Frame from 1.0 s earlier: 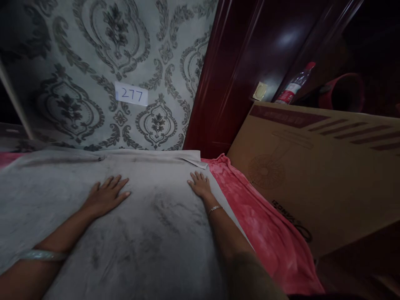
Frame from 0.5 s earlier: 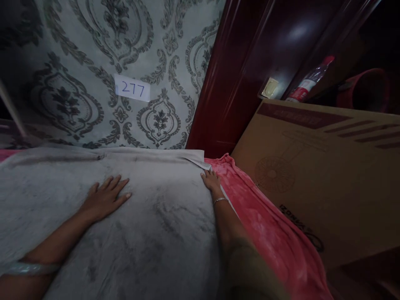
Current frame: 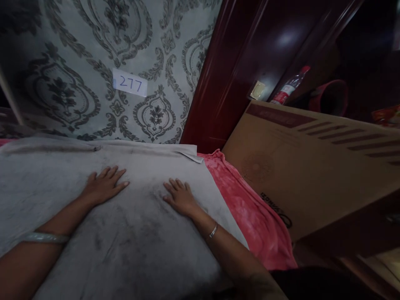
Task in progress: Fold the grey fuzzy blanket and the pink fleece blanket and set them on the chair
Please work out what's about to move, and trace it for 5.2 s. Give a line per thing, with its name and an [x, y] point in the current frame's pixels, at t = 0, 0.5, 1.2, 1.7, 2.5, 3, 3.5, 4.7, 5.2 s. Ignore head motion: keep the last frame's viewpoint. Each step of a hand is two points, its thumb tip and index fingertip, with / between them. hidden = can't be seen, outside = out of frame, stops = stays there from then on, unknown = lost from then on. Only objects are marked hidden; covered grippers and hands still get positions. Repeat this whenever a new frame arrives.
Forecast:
grey fuzzy blanket: [122, 208] [120, 215] [110, 244] [110, 247] [111, 246] [86, 244] [81, 236] [75, 251] [95, 233]
left hand: [126, 182]/[123, 170] [126, 180]/[123, 170] outside outside outside outside outside outside unknown
right hand: [167, 192]/[167, 180] [200, 191]/[203, 184] [182, 210]/[183, 196] [183, 210]/[183, 197] [183, 211]/[184, 198] outside [65, 184]/[72, 173] [92, 188]/[97, 177] [218, 197]/[220, 191]

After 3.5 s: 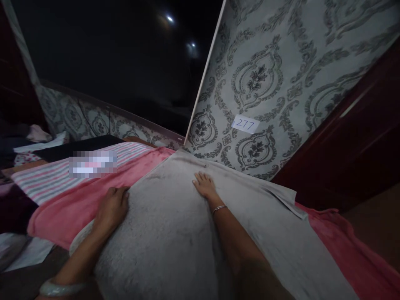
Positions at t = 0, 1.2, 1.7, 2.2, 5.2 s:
grey fuzzy blanket: [197, 223] [194, 232] [193, 224] [215, 238] [204, 239]
right hand: [193, 180]/[195, 174] [205, 190]/[206, 183] [351, 287]/[349, 277] [255, 263]/[252, 237] outside

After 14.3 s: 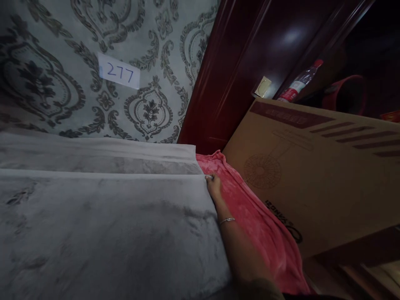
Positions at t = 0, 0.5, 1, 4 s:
grey fuzzy blanket: [94, 212] [96, 222] [88, 229] [81, 261]

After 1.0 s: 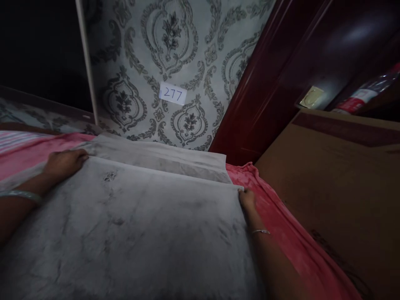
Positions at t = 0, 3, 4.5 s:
grey fuzzy blanket: [141, 208] [137, 229] [137, 220]
left hand: [87, 155]/[86, 156] outside/[8, 197] [119, 176]/[119, 177]

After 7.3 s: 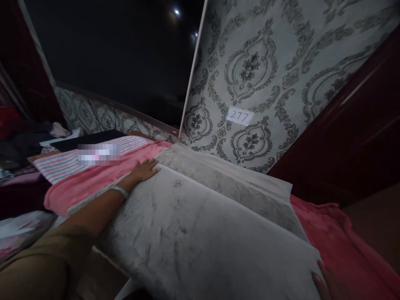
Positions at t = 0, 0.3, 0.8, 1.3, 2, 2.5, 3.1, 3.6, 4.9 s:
grey fuzzy blanket: [203, 221] [204, 230] [202, 228] [200, 225] [202, 221] [202, 212] [206, 206] [196, 220] [191, 209]
left hand: [159, 169]/[158, 161] [160, 169]/[158, 161] [134, 195]/[139, 181] [130, 192]/[134, 179] [175, 208]/[179, 191] [202, 232]/[211, 213] [200, 229]/[211, 212] [204, 239]/[211, 220] [104, 166]/[100, 156]
right hand: [315, 272]/[318, 252] [317, 274]/[318, 260] outside/[314, 283] outside/[318, 289] [255, 263]/[261, 241] [271, 265]/[275, 245] [283, 241]/[287, 227] [291, 242]/[297, 236] unknown

